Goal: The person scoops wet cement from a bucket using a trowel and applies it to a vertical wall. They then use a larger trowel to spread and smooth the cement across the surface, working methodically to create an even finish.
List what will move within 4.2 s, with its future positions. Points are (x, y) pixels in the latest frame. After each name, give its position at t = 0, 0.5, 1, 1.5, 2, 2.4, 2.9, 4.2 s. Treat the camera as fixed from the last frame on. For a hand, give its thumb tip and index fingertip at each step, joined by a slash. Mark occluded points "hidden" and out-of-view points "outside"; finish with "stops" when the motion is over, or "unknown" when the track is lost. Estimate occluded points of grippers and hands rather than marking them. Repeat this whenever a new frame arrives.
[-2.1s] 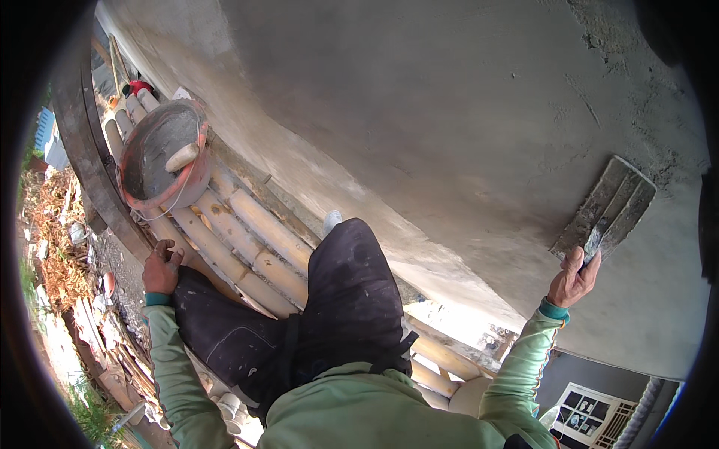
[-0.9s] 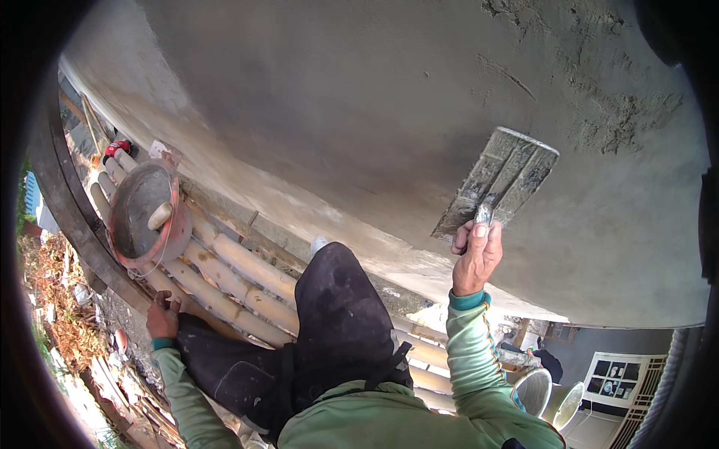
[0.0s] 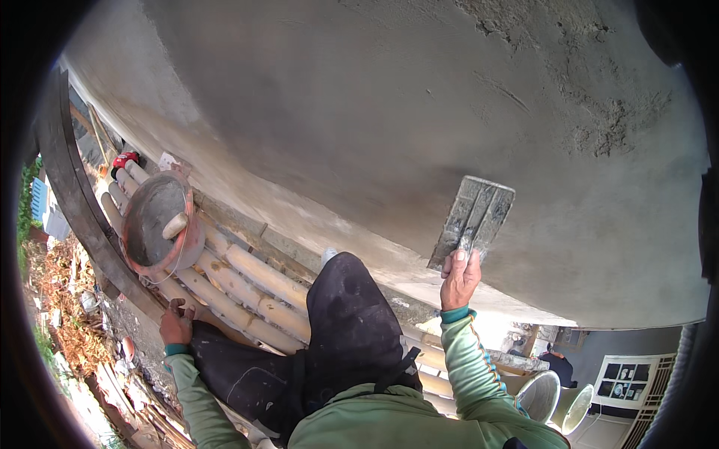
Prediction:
rectangular plastering trowel: (472, 224) (487, 206) (473, 194) (471, 202) (521, 231) (556, 215) (450, 283) (446, 255)
left hand: (191, 308)/(181, 303) (190, 308)/(181, 303) (189, 308)/(180, 302) (189, 308)/(181, 302) (172, 307)/(175, 311) (171, 308)/(174, 313) (173, 310)/(177, 309) (170, 313)/(173, 319)
right hand: (460, 250)/(455, 259) (475, 236)/(465, 245) (460, 226)/(455, 236) (464, 226)/(462, 236) (515, 249)/(502, 257) (548, 245)/(529, 253) (447, 296)/(441, 303) (444, 267)/(437, 275)

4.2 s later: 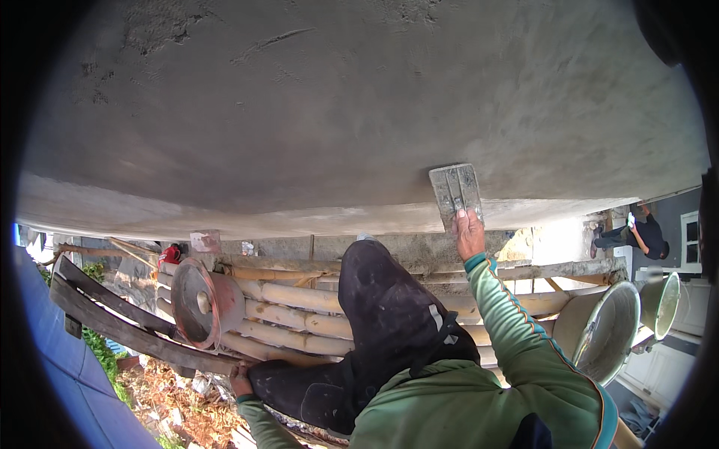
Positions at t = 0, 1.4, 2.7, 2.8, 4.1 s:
rectangular plastering trowel: (457, 198) (477, 177) (647, 339) (658, 333) (473, 176)
left hand: (243, 362)/(248, 365) (245, 360)/(249, 362) (348, 285)/(344, 284) (349, 285)/(344, 284) (264, 371)/(256, 364)
right hand: (461, 211)/(458, 222) (474, 199)/(467, 210) (660, 351)/(666, 346) (670, 346)/(675, 341) (469, 189)/(469, 198)

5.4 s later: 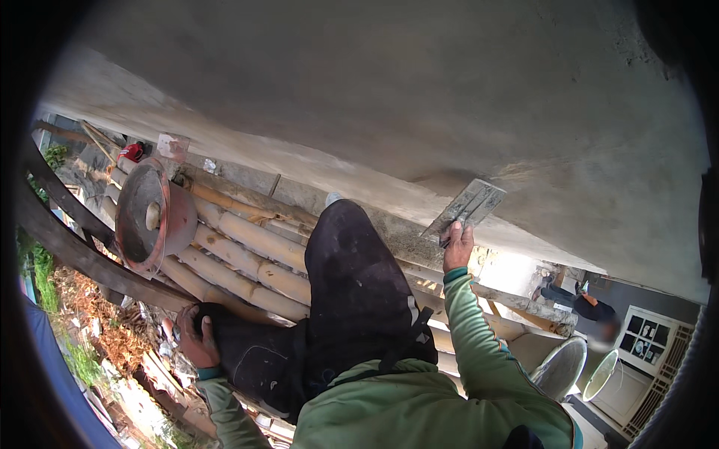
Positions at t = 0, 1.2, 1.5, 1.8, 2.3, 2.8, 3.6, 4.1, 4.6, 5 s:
rectangular plastering trowel: (464, 212) (462, 187) (452, 207) (453, 206) (459, 213) (459, 213) (500, 225) (574, 212) (560, 205) (519, 201)
left hand: (206, 317)/(196, 309) (207, 318)/(198, 311) (205, 319)/(196, 312) (184, 330)/(175, 319) (212, 372)/(216, 366) (227, 372)/(233, 369) (175, 340)/(174, 330) (215, 270)/(208, 253) (225, 272)/(218, 255) (234, 267)/(226, 249)
right hand: (458, 222)/(453, 229) (455, 199)/(451, 207) (446, 218)/(444, 226) (449, 214)/(447, 222) (457, 223)/(454, 229) (455, 218)/(452, 225) (496, 254)/(507, 246) (568, 240)/(579, 225) (550, 232)/(561, 221) (512, 224)/(522, 215)

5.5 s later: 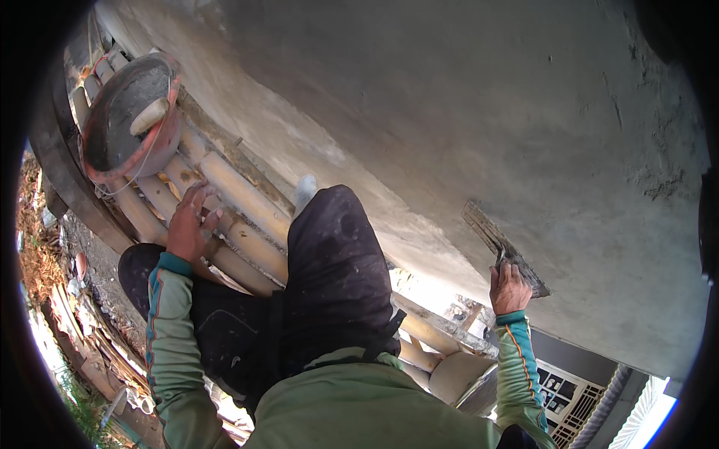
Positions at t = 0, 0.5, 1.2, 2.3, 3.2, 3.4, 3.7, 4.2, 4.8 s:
rectangular plastering trowel: (506, 248) (499, 247) (484, 255) (457, 242) (516, 242) (530, 246) (570, 254) (667, 293) (459, 251)
left hand: (216, 213)/(213, 192) (214, 216)/(212, 198) (217, 224)/(215, 206) (215, 231)/(211, 212) (224, 235)/(219, 218) (224, 236)/(220, 217) (224, 237)/(218, 218) (221, 240)/(218, 221) (219, 241)/(214, 223)
right hand: (494, 270)/(504, 270) (494, 269)/(502, 269) (475, 268)/(478, 274) (448, 255)/(455, 260) (506, 257)/(515, 257) (522, 263)/(532, 264) (560, 271)/(572, 279) (660, 327)/(652, 332) (450, 267)/(442, 269)

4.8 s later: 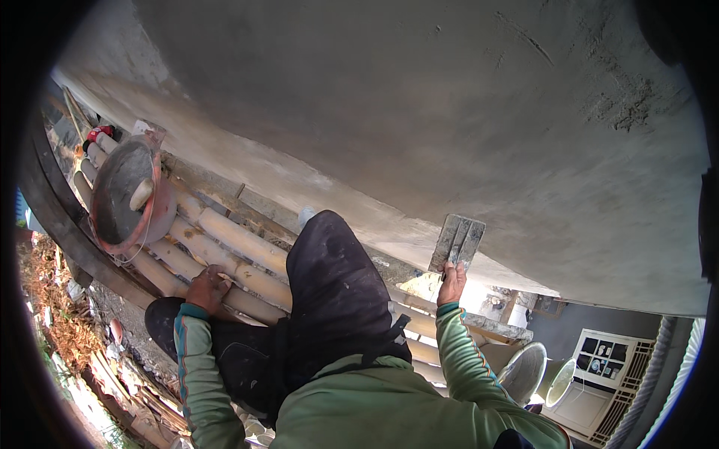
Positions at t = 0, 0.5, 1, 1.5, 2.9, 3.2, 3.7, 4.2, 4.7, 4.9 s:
rectangular plastering trowel: (457, 245) (462, 225) (463, 226) (455, 240) (456, 246) (448, 246) (571, 383) (578, 370) (500, 237) (502, 220)
left hand: (228, 284)/(222, 270) (222, 288)/(218, 275) (225, 289)/(220, 274) (228, 288)/(222, 274) (230, 288)/(224, 272) (238, 270)/(232, 250) (278, 249)/(270, 242) (279, 251)/(271, 241) (241, 256)/(236, 237) (200, 280)/(193, 260)
right hand: (451, 263)/(445, 267) (456, 234)/(460, 238) (458, 234)/(462, 241) (449, 247)/(454, 252) (449, 253)/(456, 257) (450, 263)/(464, 265) (575, 391)/(585, 388) (587, 378)/(594, 380) (497, 251)/(507, 255) (499, 232)/(509, 237)

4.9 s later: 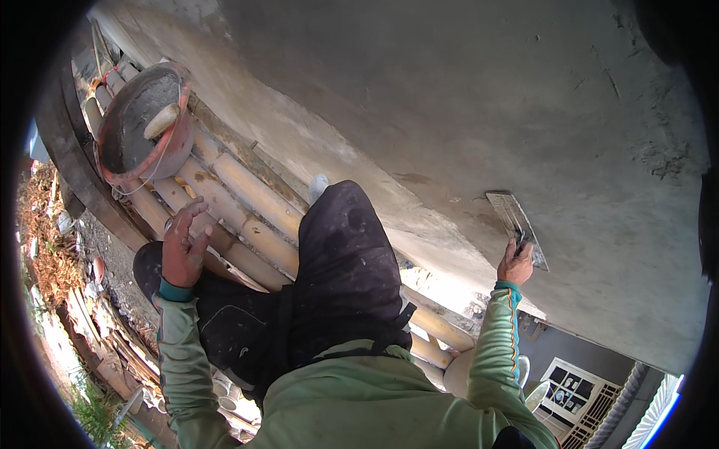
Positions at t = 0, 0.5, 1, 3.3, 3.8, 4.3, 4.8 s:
rectangular plastering trowel: (518, 229) (500, 237) (536, 207) (532, 250) (502, 271) (490, 256) (480, 241)
left hand: (207, 228)/(204, 205) (184, 240)/(178, 222) (192, 241)/(184, 222) (208, 241)/(200, 222) stops
right hand: (513, 240)/(521, 247) (491, 255)/(504, 254) (526, 221)/(536, 217) (524, 274)/(534, 269) (493, 283)/(498, 286) (480, 265)/(487, 271) (469, 252)/(475, 260)

